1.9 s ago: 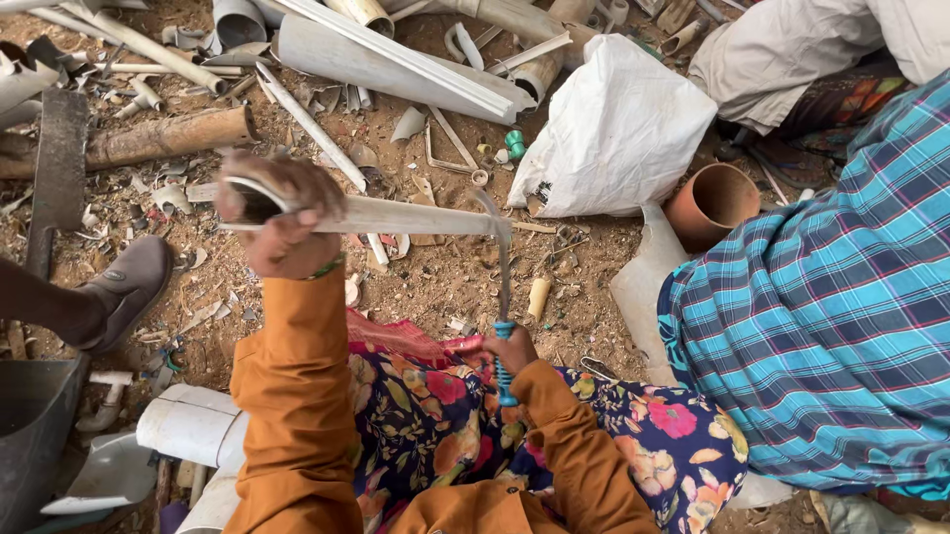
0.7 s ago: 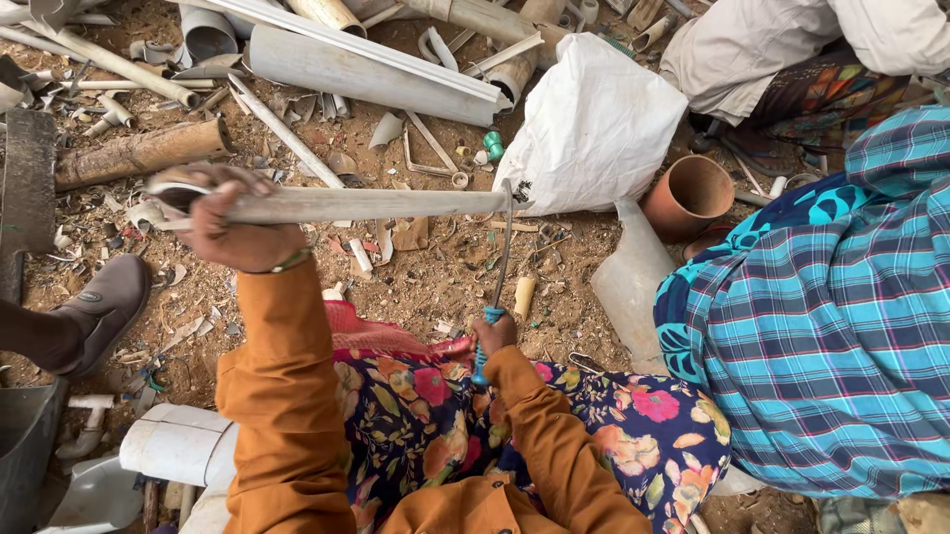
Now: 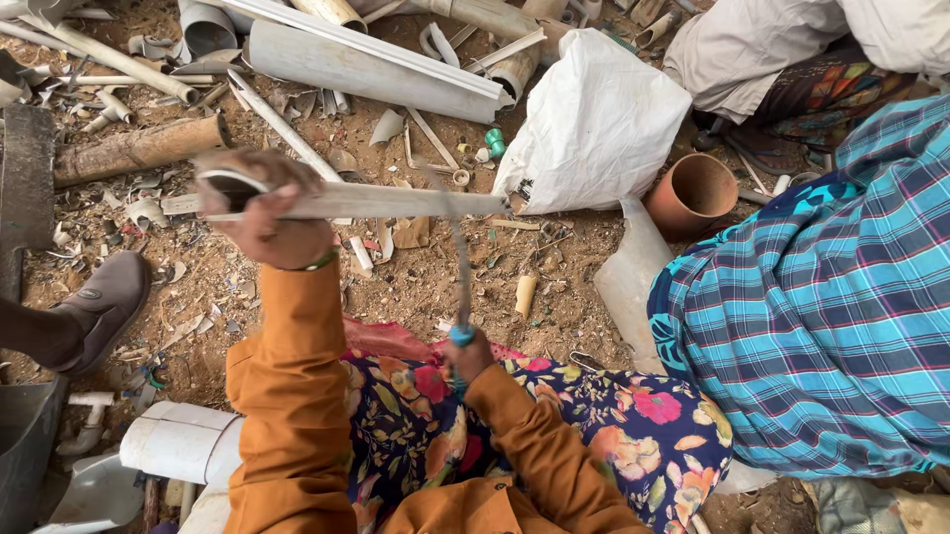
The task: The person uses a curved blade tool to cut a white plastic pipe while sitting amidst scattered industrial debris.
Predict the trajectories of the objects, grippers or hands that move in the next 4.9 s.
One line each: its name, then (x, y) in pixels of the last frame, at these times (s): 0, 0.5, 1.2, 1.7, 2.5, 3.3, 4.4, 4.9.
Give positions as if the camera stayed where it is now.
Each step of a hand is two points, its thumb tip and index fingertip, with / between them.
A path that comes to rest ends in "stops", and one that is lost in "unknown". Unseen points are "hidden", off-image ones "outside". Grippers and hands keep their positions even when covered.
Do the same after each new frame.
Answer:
white plastic pipe with a broken end: (364, 200) (346, 205) (377, 191) (343, 189) (471, 177) (230, 148) (211, 153) (236, 141)
curved sickle with a blue handle: (463, 291) (496, 296) (437, 291) (509, 286) (505, 141) (449, 279) (477, 300) (457, 289)
left hand: (271, 185)/(247, 174) (200, 166)/(184, 160) (390, 154)/(358, 151) (207, 155)/(201, 162) (429, 179)/(436, 185) (335, 120)/(340, 136) (313, 154)/(314, 145) (334, 159)/(311, 136)
right hand: (445, 341)/(449, 349) (474, 333)/(474, 334) (421, 339)/(435, 330) (466, 328)/(470, 336) (472, 206)/(475, 197) (427, 314)/(440, 316) (466, 313)/(460, 320) (441, 318)/(437, 320)

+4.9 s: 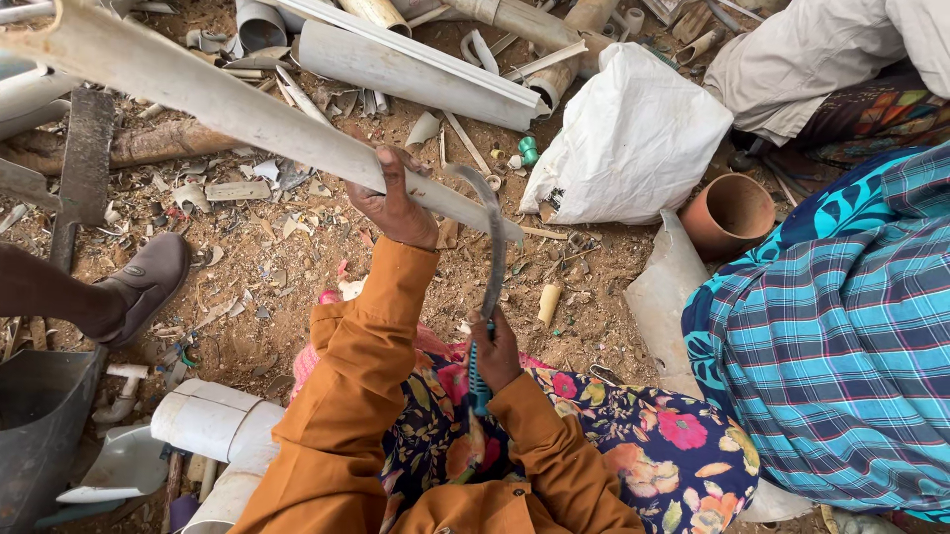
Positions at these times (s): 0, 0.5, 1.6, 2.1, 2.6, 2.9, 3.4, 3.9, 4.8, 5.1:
white plastic pipe with a broken end: (297, 135) (289, 133) (324, 156) (307, 170) (304, 177) (327, 181) (334, 184) (361, 185) (359, 188) (346, 180)
curved sickle with a blue handle: (491, 292) (485, 299) (468, 289) (495, 333) (519, 321) (530, 290) (557, 284) (537, 309) (517, 308) (546, 275)
left hand: (389, 157)/(367, 133) (394, 168)/(390, 156) (355, 152)/(366, 149) (276, 147)/(305, 147) (300, 151)/(334, 146) (326, 150)/(349, 136) (332, 157)/(360, 146) (371, 161)/(388, 161) (339, 153)/(367, 170) (302, 144)/(313, 132)
right hand: (474, 320)/(470, 321) (469, 338)/(465, 325) (455, 345)/(463, 331) (482, 333)/(492, 329) (502, 325)/(519, 316) (518, 320)/(535, 316) (530, 317)/(539, 319) (523, 310)/(534, 307) (502, 306)/(509, 310) (524, 307)/(530, 308)

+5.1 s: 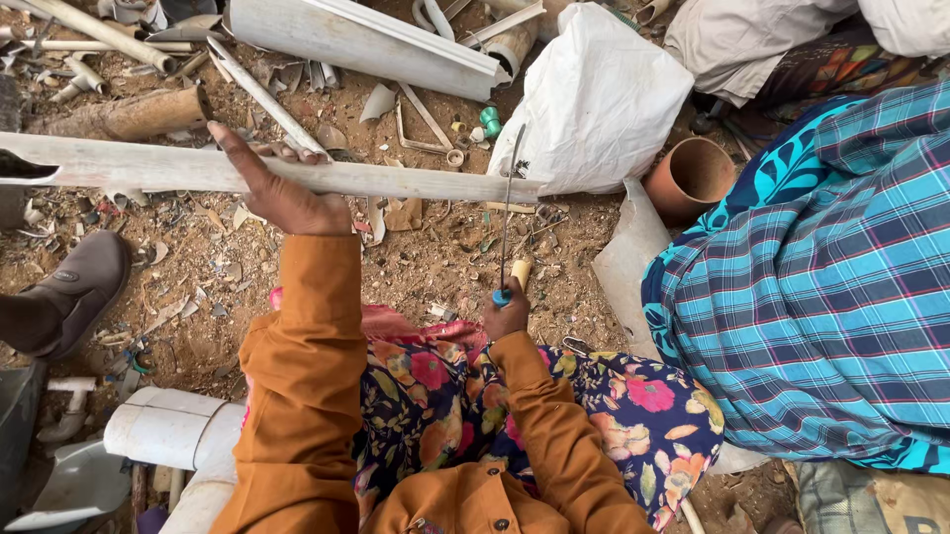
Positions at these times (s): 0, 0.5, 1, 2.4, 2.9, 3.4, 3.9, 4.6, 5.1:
white plastic pipe with a broken end: (275, 174) (263, 144) (271, 127) (283, 138) (248, 136) (226, 134) (230, 137) (246, 154) (237, 163)
curved sickle with a blue handle: (503, 255) (508, 270) (494, 285) (463, 281) (483, 315) (472, 308) (418, 294) (419, 276) (442, 288)
left hand: (217, 138)/(232, 124) (273, 109)/(285, 127) (278, 101)/(291, 111) (298, 133)/(300, 116) (243, 142)/(259, 117) (274, 131)/(266, 114) (277, 164)/(267, 131) (272, 149)/(249, 139) (237, 145)/(239, 141)
right hand: (484, 290)/(490, 290) (491, 302)/(501, 301) (470, 301)/(473, 293) (441, 324)/(441, 331) (462, 345)/(461, 352) (445, 330)/(444, 337) (405, 339)/(405, 339) (408, 326)/(412, 327) (427, 321)/(430, 325)

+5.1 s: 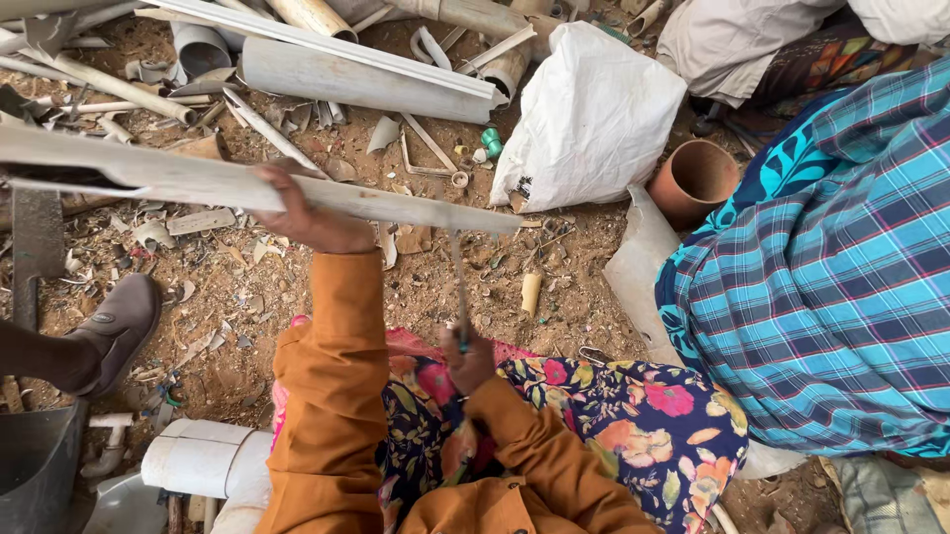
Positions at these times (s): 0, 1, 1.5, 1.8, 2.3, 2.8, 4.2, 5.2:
white plastic pipe with a broken end: (267, 190) (281, 186) (266, 194) (296, 186) (257, 175) (303, 194) (267, 205) (246, 253)
curved sickle with a blue handle: (462, 297) (447, 286) (471, 297) (450, 287) (495, 292) (447, 294) (482, 301) (464, 291)
left hand: (267, 174)/(267, 170) (291, 203)/(302, 173) (279, 183)/(288, 167) (325, 177)/(334, 170) (282, 166)/(299, 167) (327, 194)/(326, 180) (280, 193)/(276, 166) (275, 266)/(234, 213)
right hand: (449, 329)/(452, 333) (437, 337)/(442, 344) (456, 328)/(456, 335) (443, 336)/(445, 343) (472, 319)/(472, 326) (436, 344)/(442, 346) (461, 323)/(459, 329) (442, 341)/(458, 339)

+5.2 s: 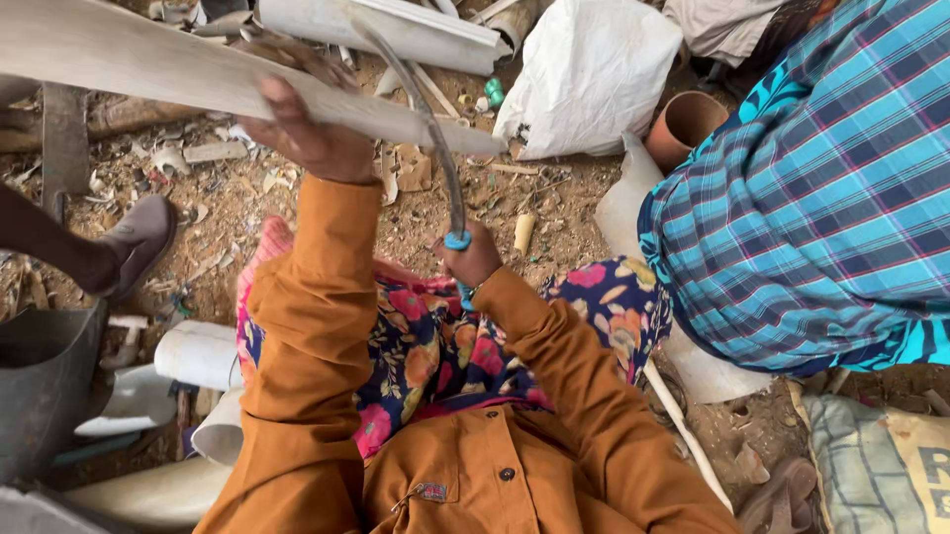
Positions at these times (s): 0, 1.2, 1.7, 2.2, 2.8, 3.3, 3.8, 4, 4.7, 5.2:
white plastic pipe with a broken end: (260, 89) (259, 118) (355, 175) (357, 173) (348, 167) (348, 178) (351, 170) (351, 167) (351, 161) (345, 159)
curved sickle with a blue handle: (454, 200) (458, 219) (458, 256) (418, 245) (468, 265) (461, 269) (436, 284) (458, 284) (399, 234) (453, 263)
left hand: (283, 96)/(250, 58) (230, 99)/(234, 96) (340, 149)/(334, 156) (331, 155)/(330, 159) (321, 151)/(322, 154) (317, 151)/(318, 156) (318, 152)/(321, 154) (315, 154)/(318, 154) (306, 146)/(316, 144) (283, 142)/(295, 142)
right hand: (433, 246)/(448, 246) (448, 250)/(462, 247) (449, 271)/(460, 262) (431, 283)/(435, 269) (452, 270)/(459, 272) (443, 275)/(454, 274) (429, 287)/(436, 270) (442, 287)/(451, 281) (415, 279)/(421, 267) (448, 272)/(453, 258)

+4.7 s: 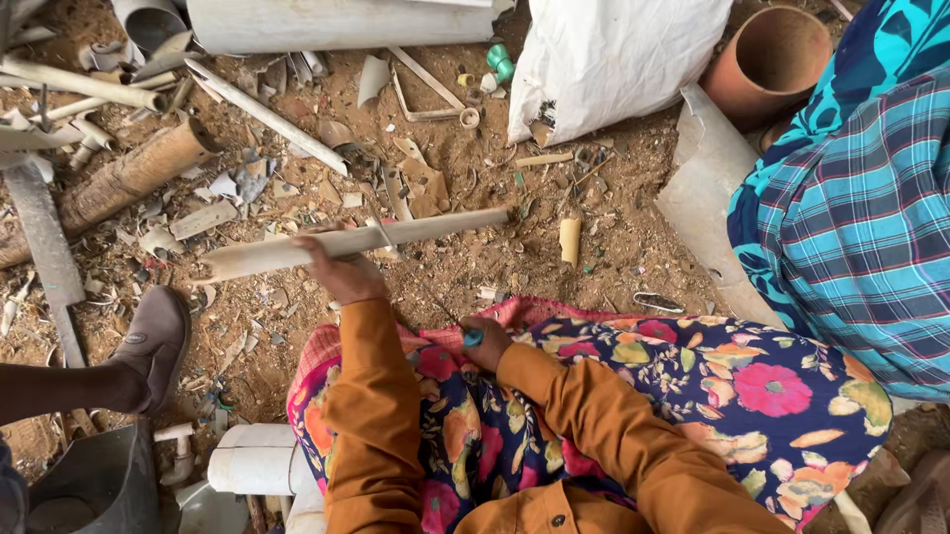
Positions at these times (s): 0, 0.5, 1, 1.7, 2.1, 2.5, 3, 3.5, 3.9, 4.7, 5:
white plastic pipe with a broken end: (356, 240) (349, 251) (381, 242) (374, 252) (369, 250) (367, 247) (370, 243) (378, 241) (381, 240) (380, 230) (386, 222)
curved sickle with a blue handle: (430, 294) (498, 306) (512, 314) (485, 334) (503, 291) (514, 319) (506, 284) (496, 306) (485, 308) (500, 298) (457, 312)
left hand: (297, 245)/(308, 226) (266, 261)/(282, 246) (324, 235)/(325, 222) (325, 231)/(321, 232) (324, 230)/(314, 234) (319, 228)/(307, 236) (311, 235)/(320, 232) (327, 232)/(339, 228) (322, 232)/(330, 227) (324, 238)/(335, 215) (333, 228)/(330, 217)
right hand: (460, 344)/(464, 332) (494, 318)/(497, 298) (493, 332)/(503, 326) (473, 348)/(475, 337) (487, 340)/(487, 328) (474, 344)/(481, 335) (500, 322)/(503, 315) (493, 334)/(497, 316) (475, 328)/(477, 312) (486, 317)/(491, 315) (448, 326)/(458, 322)

